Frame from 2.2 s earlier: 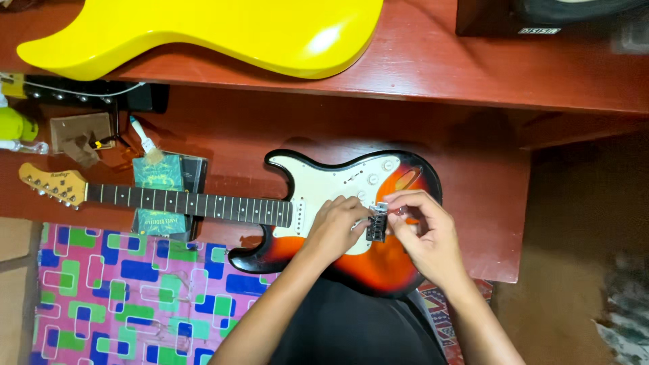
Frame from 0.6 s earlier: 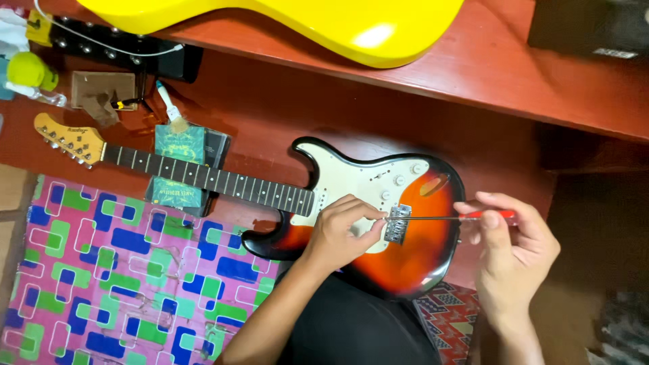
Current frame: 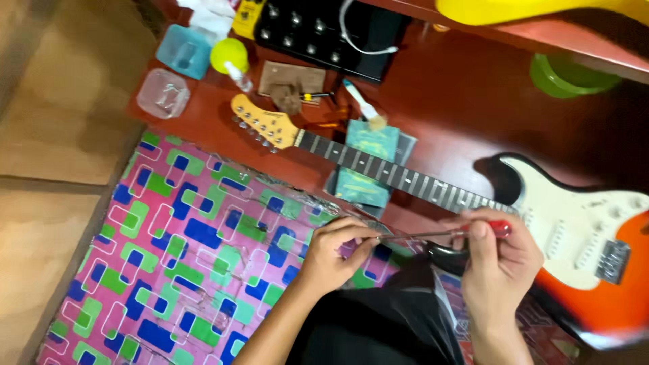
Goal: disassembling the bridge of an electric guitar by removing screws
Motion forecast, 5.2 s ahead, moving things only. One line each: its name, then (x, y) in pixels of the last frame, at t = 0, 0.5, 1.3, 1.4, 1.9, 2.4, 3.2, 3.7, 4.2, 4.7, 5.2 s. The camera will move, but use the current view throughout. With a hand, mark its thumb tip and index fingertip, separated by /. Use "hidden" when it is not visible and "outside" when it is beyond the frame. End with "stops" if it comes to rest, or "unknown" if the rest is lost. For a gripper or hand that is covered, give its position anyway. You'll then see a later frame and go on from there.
red-handled screwdriver: (451, 233) (255, 168) (147, 96) (142, 109) (131, 172) (235, 315) (482, 336) outside outside outside (648, 284)
small metal screw: (378, 238) (212, 200) hidden hidden hidden hidden hidden hidden hidden hidden hidden
left hand: (378, 238)/(382, 232) (208, 200)/(214, 196) (161, 114)/(167, 111) (165, 111)/(171, 113) (162, 108)/(163, 112) (252, 197)/(254, 191) (400, 212)/(397, 201) (520, 239)/(525, 236) (569, 272)/(572, 265) (580, 269)/(585, 269) (573, 265)/(587, 263)
right hand: (483, 212)/(472, 209) (261, 148)/(261, 155) (147, 82)/(155, 87) (144, 96)/(148, 100) (144, 169)/(147, 167) (243, 316)/(245, 300) (481, 324)/(470, 309) outside outside outside/(642, 274) (645, 278)/(627, 278)

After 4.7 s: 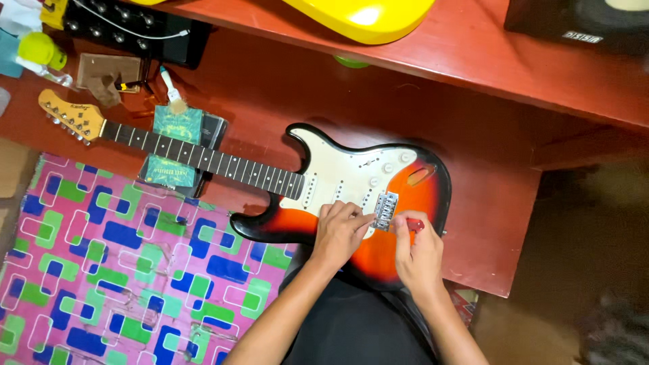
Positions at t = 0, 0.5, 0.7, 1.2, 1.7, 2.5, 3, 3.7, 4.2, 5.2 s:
red-handled screwdriver: (408, 223) (401, 228) (401, 228) (398, 224) (400, 223) (384, 215) (403, 209) (399, 206) stops
left hand: (369, 222)/(372, 222) (368, 220)/(374, 217) (368, 220)/(374, 215) (372, 202)/(386, 190) (405, 222)/(405, 215) (402, 219)/(389, 203) (418, 213)/(408, 198) (402, 206)/(407, 202) (397, 215)/(403, 204) (401, 210)/(398, 197)
right hand: (401, 218)/(395, 220) (394, 223)/(391, 225) (392, 225)/(392, 227) (390, 222)/(383, 212) (391, 228)/(393, 216) (385, 221)/(384, 210) (396, 215)/(399, 203) (391, 216)/(408, 191) (388, 221)/(404, 201) (394, 218)/(393, 201)

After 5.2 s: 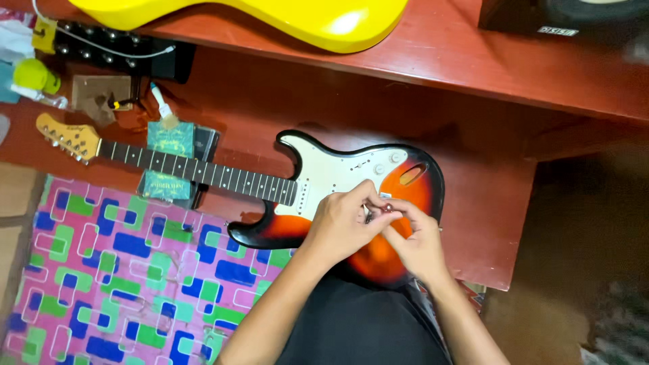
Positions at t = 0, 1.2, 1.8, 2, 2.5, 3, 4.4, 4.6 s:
red-handled screwdriver: (385, 209) (397, 212) (381, 214) (387, 209) (393, 211) (386, 214) (401, 208) (403, 207)
left hand: (387, 215)/(383, 202) (399, 217)/(404, 208) (397, 217)/(404, 202) (391, 218)/(401, 207) (393, 217)/(395, 205) (395, 217)/(384, 208) (368, 226)/(373, 221) (371, 227)/(373, 222)
right hand: (384, 221)/(382, 204) (394, 223)/(397, 201) (373, 221)/(377, 212) (388, 220)/(390, 198) (382, 226)/(386, 203) (372, 223)/(380, 210) (398, 213)/(393, 199) (394, 211)/(392, 197)

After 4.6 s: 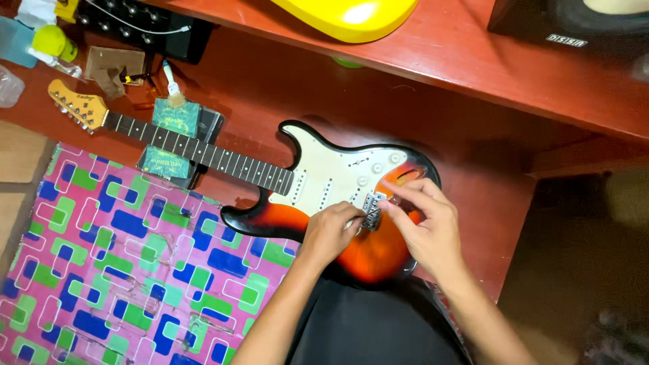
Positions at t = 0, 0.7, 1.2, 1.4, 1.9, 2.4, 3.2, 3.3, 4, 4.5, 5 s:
red-handled screwdriver: (390, 201) (386, 197) (383, 201) (387, 194) (367, 202) (114, 211) outside outside outside outside (20, 233)
small metal screw: hidden hidden (364, 213) (364, 212) (338, 224) (129, 247) outside outside hidden hidden hidden
left hand: (360, 222)/(363, 218) (361, 222)/(365, 216) (359, 220)/(364, 215) (358, 218)/(362, 215) (333, 228)/(333, 225) (129, 246)/(126, 244) outside outside outside outside (79, 211)/(82, 208)
right hand: (382, 204)/(380, 190) (388, 197)/(382, 186) (392, 192)/(389, 187) (389, 194)/(396, 167) (391, 189)/(391, 173) (118, 191)/(124, 173) outside outside outside outside (5, 245)/(46, 231)

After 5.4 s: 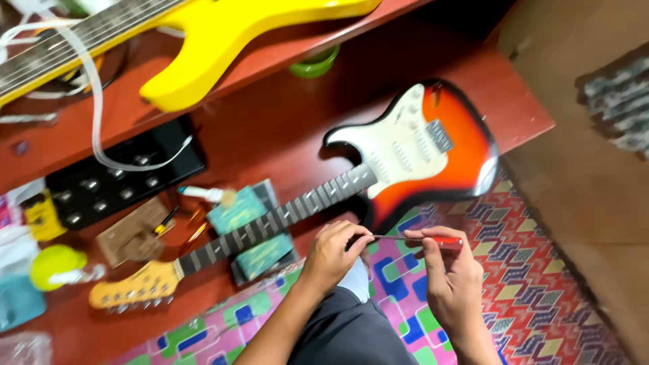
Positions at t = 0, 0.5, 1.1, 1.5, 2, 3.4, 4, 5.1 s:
red-handled screwdriver: (418, 239) (486, 120) (469, 113) (466, 104) (466, 115) (461, 108) (455, 102) (464, 107)
left hand: (371, 238)/(369, 237) (431, 148)/(427, 137) (440, 154)/(431, 133) (439, 121)/(436, 95) (432, 145)/(434, 144) (473, 99)/(469, 90) (465, 92)/(455, 92) (476, 96)/(471, 101)
right hand: (430, 238)/(421, 233) (487, 120)/(486, 118) (470, 115)/(461, 113) (461, 110)/(456, 109) (462, 117)/(457, 116) (454, 123)/(452, 113) (455, 111)/(452, 104) (456, 121)/(450, 112)

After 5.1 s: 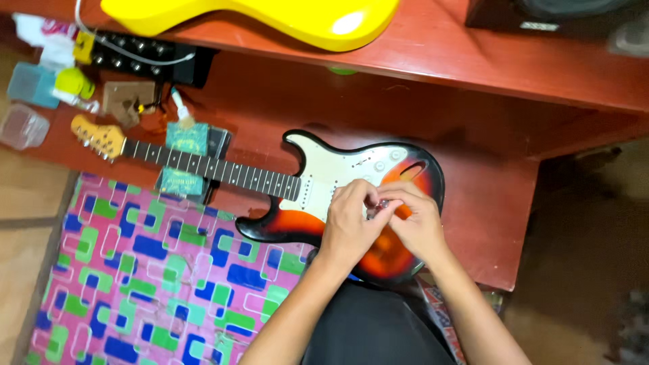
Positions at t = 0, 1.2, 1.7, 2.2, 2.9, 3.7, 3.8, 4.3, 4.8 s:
red-handled screwdriver: (382, 205) (381, 199) (382, 192) (385, 195) (385, 192) stops
left hand: (392, 205)/(376, 205) (383, 204)/(391, 196) (385, 199)/(389, 188) (390, 201)/(390, 194) (392, 200)/(395, 180) (388, 197)/(377, 185) (385, 198)/(387, 175) (382, 200)/(389, 187) (389, 197)/(388, 185)
right hand: (378, 211)/(375, 199) (385, 208)/(381, 191) (379, 204)/(385, 177) (388, 207)/(387, 182) (380, 203)/(386, 195) (378, 208)/(380, 191) (383, 203)/(384, 191) (382, 203)/(388, 193) (382, 204)/(382, 183)

